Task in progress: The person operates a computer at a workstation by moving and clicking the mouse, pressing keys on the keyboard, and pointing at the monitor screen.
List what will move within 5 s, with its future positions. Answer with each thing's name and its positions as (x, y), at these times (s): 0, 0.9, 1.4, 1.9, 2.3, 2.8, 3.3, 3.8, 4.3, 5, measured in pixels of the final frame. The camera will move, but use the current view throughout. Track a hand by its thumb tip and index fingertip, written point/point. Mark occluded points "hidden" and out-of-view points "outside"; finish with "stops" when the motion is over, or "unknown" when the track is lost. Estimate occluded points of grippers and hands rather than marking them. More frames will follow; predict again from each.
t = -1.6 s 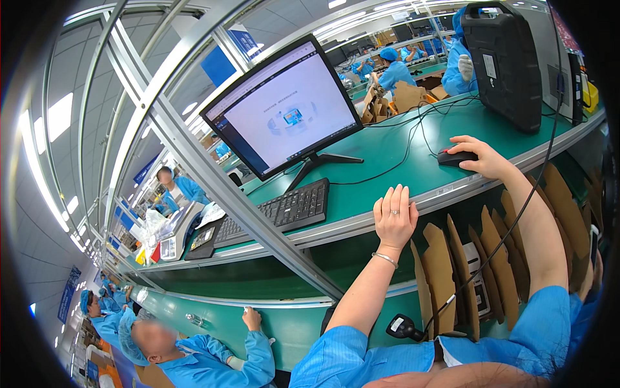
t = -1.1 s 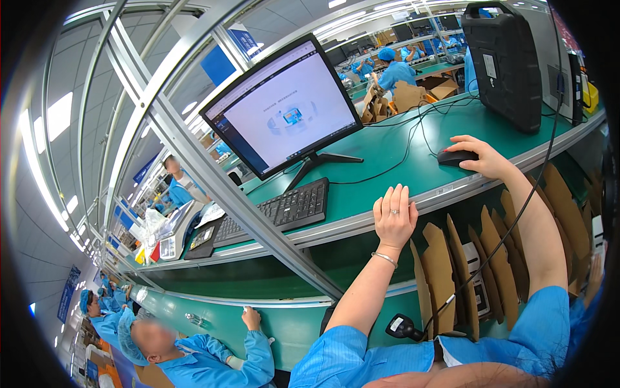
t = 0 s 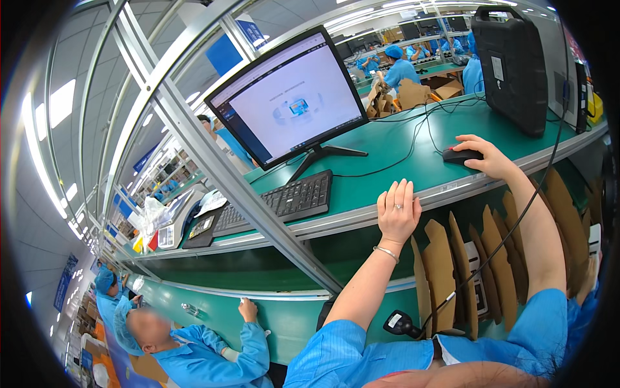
right hand: (468, 166)/(456, 150) (468, 166)/(456, 148) (469, 167)/(455, 149) (469, 166)/(456, 148) (468, 165)/(456, 148) (472, 165)/(459, 146) (470, 165)/(458, 147) (477, 161)/(466, 142) (474, 164)/(462, 144) (470, 164)/(459, 145)

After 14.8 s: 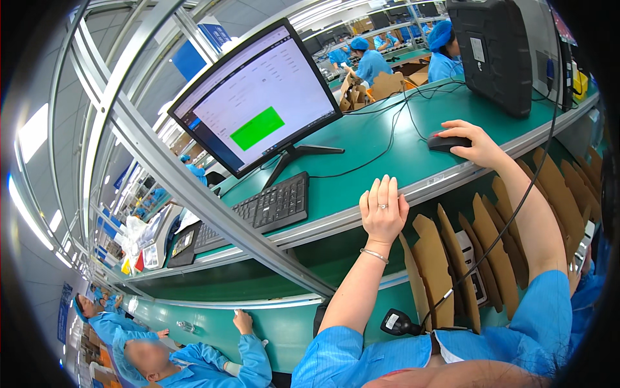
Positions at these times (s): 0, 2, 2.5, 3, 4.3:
right hand: (455, 151)/(441, 136) (454, 151)/(442, 136) (455, 151)/(442, 136) (455, 151)/(443, 136) (580, 198)/(575, 180)

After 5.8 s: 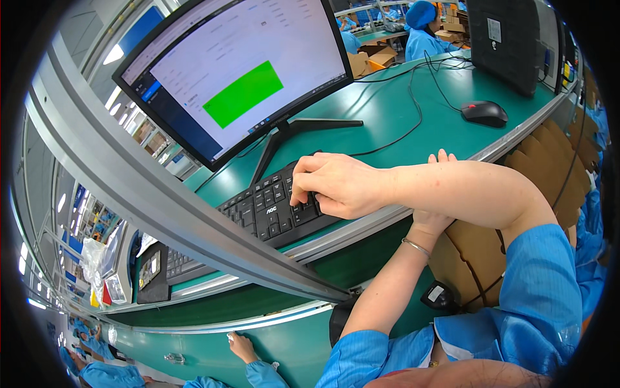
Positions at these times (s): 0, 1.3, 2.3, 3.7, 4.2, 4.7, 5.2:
right hand: (319, 199)/(304, 199) (316, 195)/(300, 195) (323, 159)/(317, 159) (325, 173)/(320, 176) (328, 196)/(318, 200) (322, 181)/(312, 184) (327, 193)/(314, 199)

